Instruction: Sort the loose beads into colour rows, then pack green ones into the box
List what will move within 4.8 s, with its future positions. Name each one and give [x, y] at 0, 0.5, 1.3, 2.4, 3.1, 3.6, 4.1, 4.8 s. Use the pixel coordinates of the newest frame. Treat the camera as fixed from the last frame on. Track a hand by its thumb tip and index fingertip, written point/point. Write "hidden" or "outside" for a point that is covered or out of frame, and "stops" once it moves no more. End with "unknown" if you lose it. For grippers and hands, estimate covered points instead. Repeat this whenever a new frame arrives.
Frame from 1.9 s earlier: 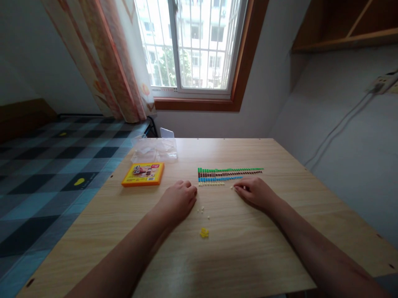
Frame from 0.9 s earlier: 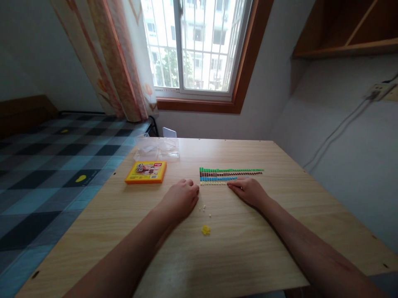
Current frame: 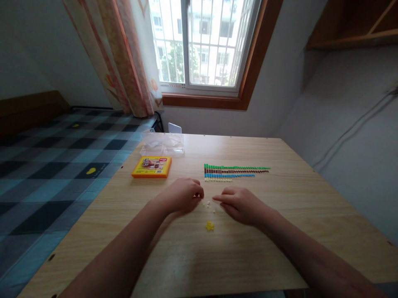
small white bead: [211, 201] [214, 202] [233, 194] [234, 181] [234, 180] [236, 180] [236, 179] hidden
small white bead: hidden hidden hidden hidden hidden [202, 192] [212, 196] [216, 198]
left hand: [197, 198]/[202, 201] [200, 203]/[205, 206] [200, 201]/[202, 205] [203, 192]/[205, 196] [203, 192]/[205, 195] [198, 191]/[200, 194] [210, 197]/[211, 201] [211, 198]/[215, 202]
right hand: [223, 205]/[213, 201] [220, 204]/[214, 205] [238, 194]/[232, 196] [237, 180]/[234, 181] [236, 180]/[233, 181] [238, 179]/[234, 179] [226, 193]/[222, 196] [219, 197]/[217, 200]

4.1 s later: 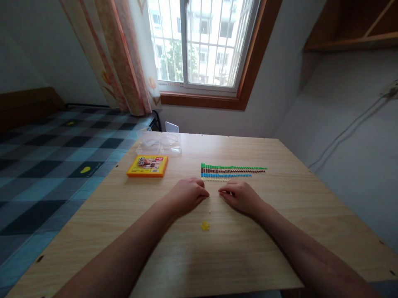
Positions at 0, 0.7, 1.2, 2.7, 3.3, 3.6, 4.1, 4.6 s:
small white bead: [208, 196] [212, 198] [227, 183] hidden hidden hidden hidden hidden
small white bead: [210, 212] [210, 212] [210, 212] [210, 212] [211, 211] [209, 217] [237, 180] [233, 180]
left hand: [206, 197]/[207, 201] [207, 198]/[210, 202] [201, 193]/[206, 196] [199, 198]/[196, 200] [198, 195]/[196, 198] stops
right hand: [221, 193]/[218, 196] [215, 197]/[213, 200] [230, 184]/[227, 186] [217, 212]/[213, 211] [215, 213]/[213, 215] [211, 219]/[211, 221] [239, 181]/[237, 183] [235, 180]/[233, 180]

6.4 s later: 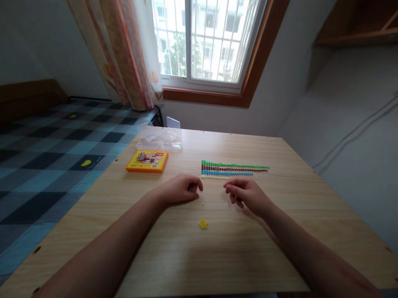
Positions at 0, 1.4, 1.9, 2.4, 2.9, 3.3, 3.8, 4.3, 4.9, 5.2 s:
small white bead: [225, 187] [236, 193] [238, 182] [239, 180] [239, 181] [238, 178] [237, 178] [236, 178] hidden hidden
small white bead: [203, 204] [203, 204] [203, 204] [203, 204] [203, 204] [203, 204] [203, 204] [203, 204] [203, 203] [211, 196]
left hand: [194, 196]/[201, 194] [201, 193]/[200, 195] [202, 192]/[200, 195] [202, 192]/[200, 195] [202, 193]/[200, 195] [202, 193]/[200, 196] [201, 193]/[201, 196] [197, 198]/[201, 197] [197, 199]/[192, 197] [197, 197]/[190, 194]
right hand: [225, 188]/[223, 189] [236, 193]/[234, 195] [237, 184]/[237, 184] [242, 181]/[239, 181] [244, 182]/[238, 184] [242, 179]/[237, 179] [241, 179]/[236, 180] [239, 180]/[234, 180] [207, 206]/[202, 206] [213, 196]/[214, 200]

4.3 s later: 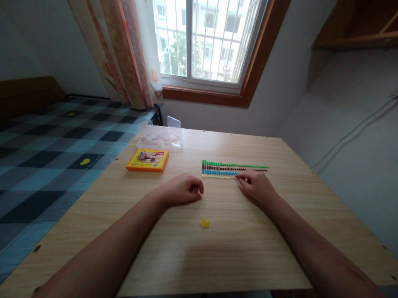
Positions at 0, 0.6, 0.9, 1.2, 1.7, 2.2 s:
small white bead: [204, 204] [203, 202] [212, 195] [237, 181] [240, 174] [238, 177]
left hand: [198, 197]/[201, 196] [197, 199]/[193, 196] [198, 196]/[191, 193] stops
right hand: [239, 179]/[234, 179] [207, 205]/[203, 205] [214, 196]/[215, 199] [239, 182]/[239, 187] [243, 174]/[240, 176] [240, 177]/[237, 178]

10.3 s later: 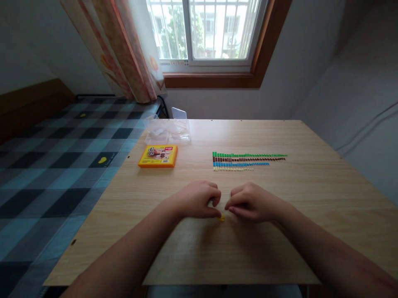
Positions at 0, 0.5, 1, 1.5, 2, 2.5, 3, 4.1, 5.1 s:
yellow bead: [222, 216] [211, 198] [212, 193] [215, 190] [211, 182] [213, 174] stops
left hand: [217, 216]/[213, 209] [207, 199]/[210, 199] [208, 193]/[211, 196] [210, 185]/[215, 186] [206, 180]/[210, 181] [207, 178]/[212, 178] [210, 177]/[215, 177] [210, 177]/[214, 177] [208, 202]/[198, 203]
right hand: [233, 212]/[228, 215] [231, 200]/[227, 204] [228, 190]/[225, 193] [227, 189]/[223, 192] [221, 191]/[215, 190] [221, 177]/[215, 175] [220, 177]/[213, 175] [220, 177]/[214, 176] [221, 213]/[221, 213]

